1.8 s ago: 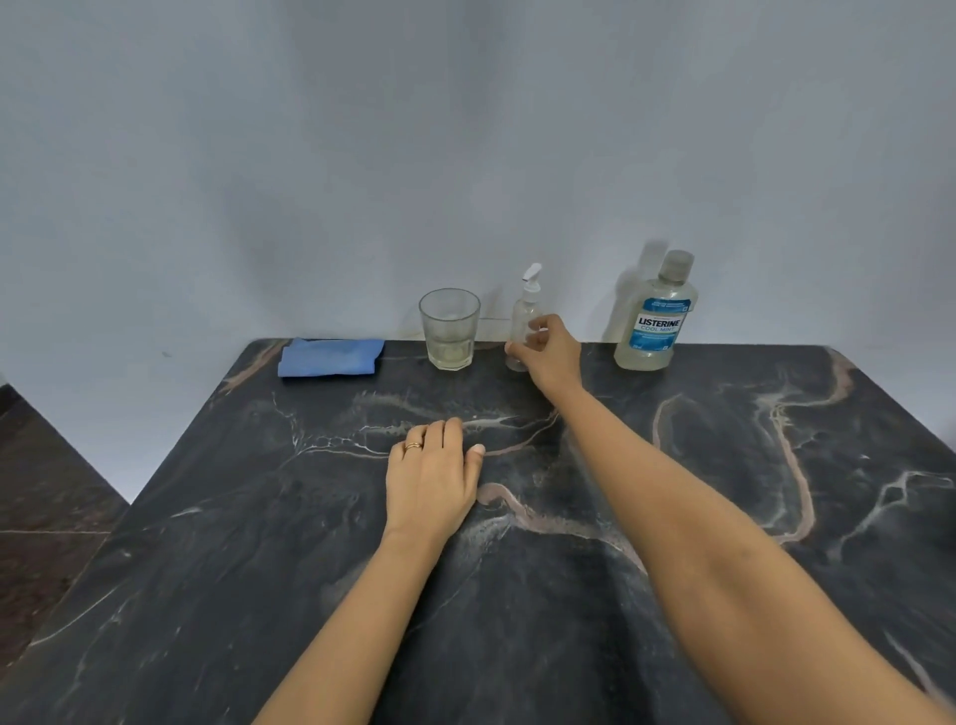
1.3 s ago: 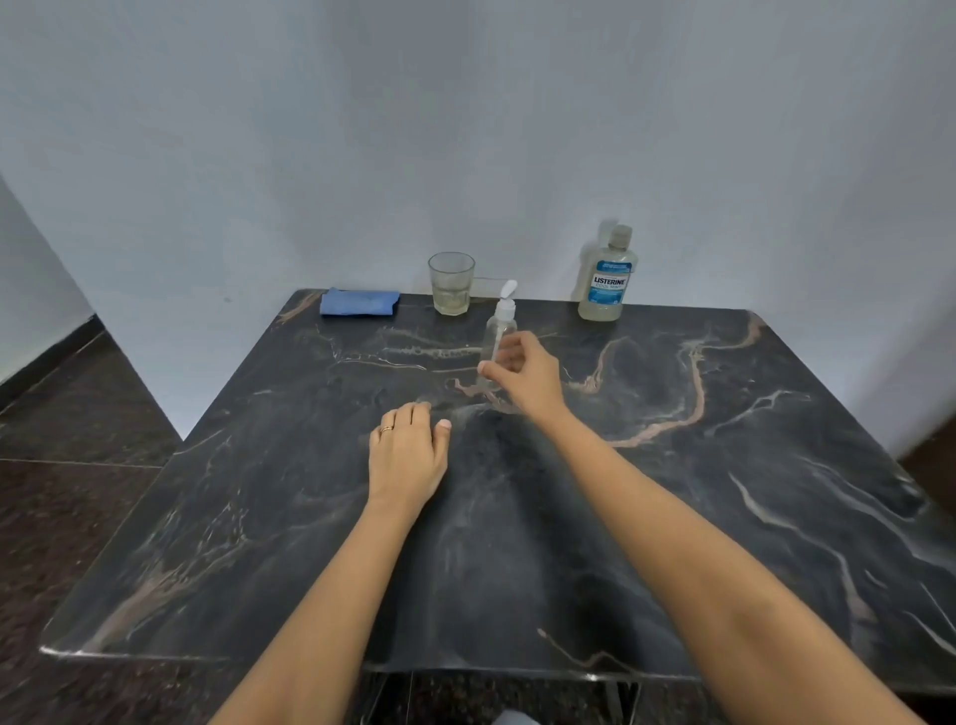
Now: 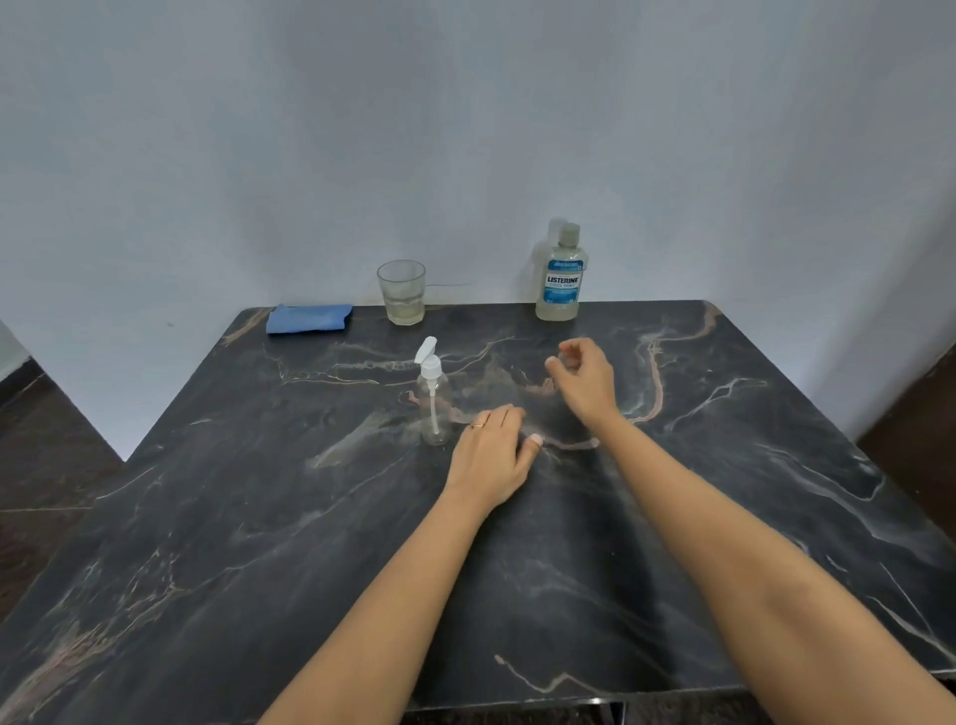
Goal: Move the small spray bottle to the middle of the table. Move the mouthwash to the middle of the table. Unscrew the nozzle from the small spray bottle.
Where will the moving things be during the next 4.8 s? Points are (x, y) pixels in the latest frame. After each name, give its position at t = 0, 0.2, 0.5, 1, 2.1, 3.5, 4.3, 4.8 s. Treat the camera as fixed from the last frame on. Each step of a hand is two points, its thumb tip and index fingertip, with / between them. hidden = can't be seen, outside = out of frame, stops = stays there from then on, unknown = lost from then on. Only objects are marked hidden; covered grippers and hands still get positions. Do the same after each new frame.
small clear plastic spray bottle: (433, 410) (433, 410) (433, 410) (433, 410) (433, 410) (412, 455) (416, 450) (418, 448)
white pump nozzle with tube: (430, 363) (430, 363) (430, 363) (430, 363) (430, 363) (405, 409) (409, 402) (429, 323)
Listerine mouthwash bottle: (562, 281) (562, 281) (562, 281) (556, 291) (595, 392) (592, 404) stops
translucent white mouthwash cap: (569, 235) (569, 235) (569, 235) (565, 242) (609, 330) stops
left hand: (534, 431)/(521, 412) (535, 410)/(522, 391) (536, 411)/(519, 394) (531, 408)/(520, 397) (443, 450)/(439, 454) (433, 476)/(416, 455) (437, 472)/(422, 447) (440, 471)/(419, 443)
right hand: (553, 358)/(564, 346) (568, 336)/(589, 322) (563, 305)/(592, 290) (556, 308)/(563, 298) (594, 419)/(593, 386) (390, 418)/(429, 432) (408, 410)/(404, 391) (432, 324)/(420, 306)

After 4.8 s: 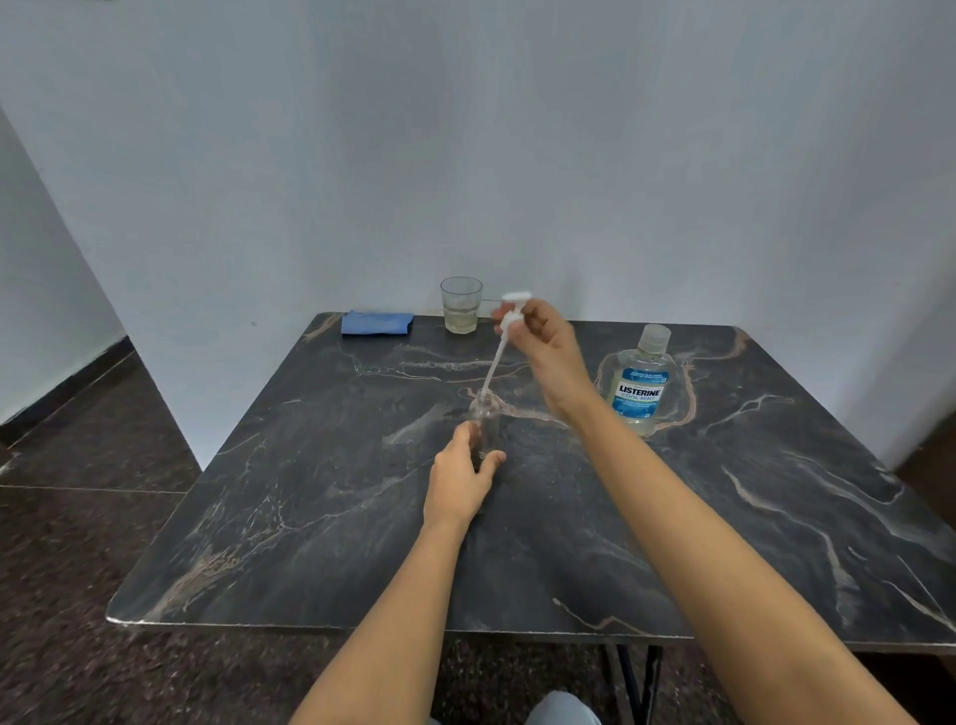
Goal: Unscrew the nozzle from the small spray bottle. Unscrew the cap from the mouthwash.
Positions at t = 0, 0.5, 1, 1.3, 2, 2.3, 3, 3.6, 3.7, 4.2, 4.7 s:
white pump nozzle with tube: (512, 317) (535, 422) (536, 432) stops
Listerine mouthwash bottle: (639, 393) (639, 393) (639, 393) (639, 393) (644, 428) stops
left hand: (500, 451)/(481, 427) (502, 448)/(478, 423) (499, 440)/(459, 416) (491, 440)/(453, 419) (615, 461)/(586, 420) (646, 434)/(608, 392) (632, 429)/(626, 400) (631, 430)/(619, 394) (629, 431)/(621, 398) (632, 435)/(623, 398) (657, 451)/(649, 429)
right hand: (512, 319)/(503, 305) (526, 417)/(538, 423) (567, 373)/(587, 358) (640, 330)/(658, 304) (624, 375)/(641, 370) (614, 350)/(671, 379) (631, 362)/(657, 373) (612, 349)/(665, 378) (627, 345)/(668, 378) (629, 348)/(662, 370) (640, 341)/(656, 377)

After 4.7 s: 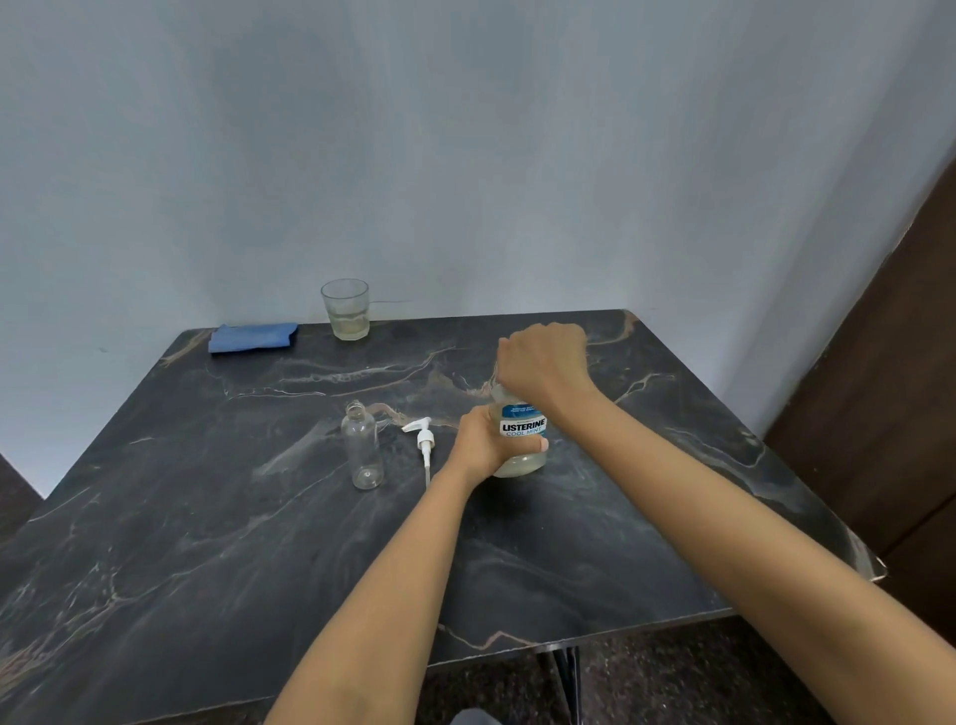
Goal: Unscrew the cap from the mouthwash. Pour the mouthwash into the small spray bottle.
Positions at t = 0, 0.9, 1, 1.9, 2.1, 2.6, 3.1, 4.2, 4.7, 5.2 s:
small clear plastic spray bottle: (361, 448) (361, 448) (361, 448) (361, 448) (361, 448) (364, 442) (367, 469) (369, 476) stops
Listerine mouthwash bottle: (521, 428) (521, 430) (522, 429) (522, 428) (522, 428) (507, 429) (461, 453) (448, 444) (450, 436) (450, 432)
translucent white mouthwash cap: hidden (529, 357) (533, 353) (568, 458) (565, 463) (565, 463) (565, 463) (565, 463) hidden hidden
left hand: (544, 447)/(536, 425) (537, 453)/(534, 430) (536, 454)/(532, 431) (460, 448)/(418, 426) (395, 460)/(339, 444) (391, 462)/(363, 441) (390, 497)/(363, 468) stops
right hand: (514, 338)/(532, 373) (505, 369)/(519, 363) (520, 367)/(517, 364) (562, 473)/(578, 449) (555, 449)/(581, 411) (494, 436)/(511, 402) (445, 471)/(450, 431) (436, 464)/(429, 417) (438, 458)/(426, 408) (439, 450)/(424, 404)

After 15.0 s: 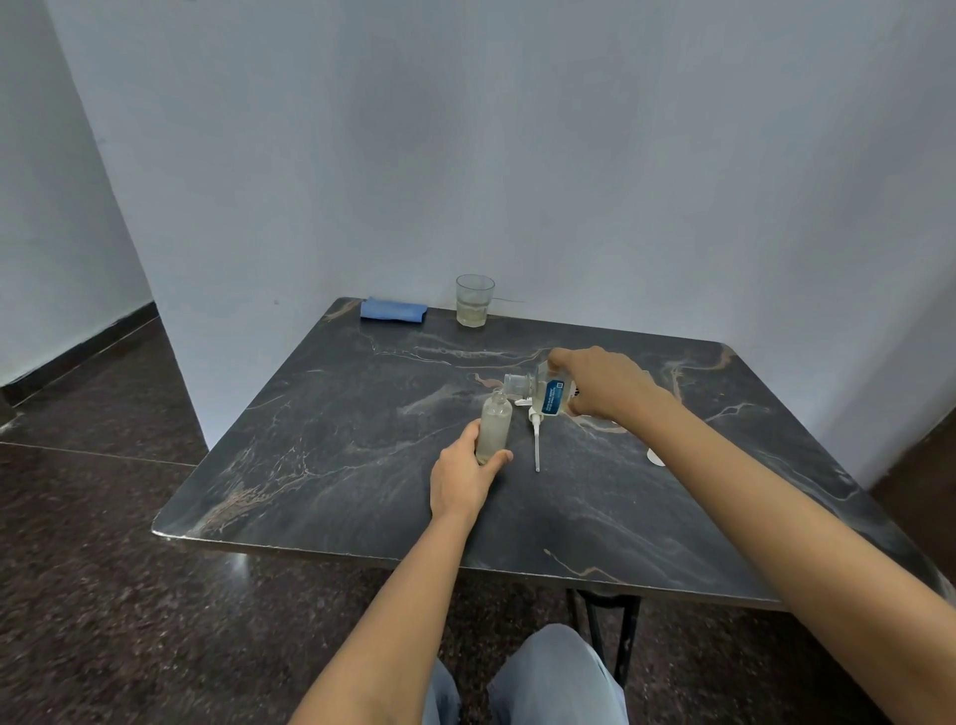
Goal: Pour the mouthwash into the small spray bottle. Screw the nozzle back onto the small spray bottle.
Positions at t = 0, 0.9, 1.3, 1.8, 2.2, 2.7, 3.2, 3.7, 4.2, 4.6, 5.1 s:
white pump nozzle with tube: (536, 420) (536, 420) (536, 420) (536, 420) (536, 420) (536, 420) (525, 403) (547, 326) (540, 308) (532, 315) (509, 373)
Listerine mouthwash bottle: (568, 396) (567, 395) (568, 399) (592, 406) (612, 411) stops
right hand: (570, 401)/(551, 367) (572, 398)/(551, 367) (571, 410)/(554, 374) (578, 406)/(595, 379) (599, 412)/(618, 388) (612, 445)/(638, 423) (533, 411)/(526, 392) (545, 334)/(551, 312) (532, 317)/(535, 297) (523, 327)/(524, 306) (504, 385)/(502, 364)

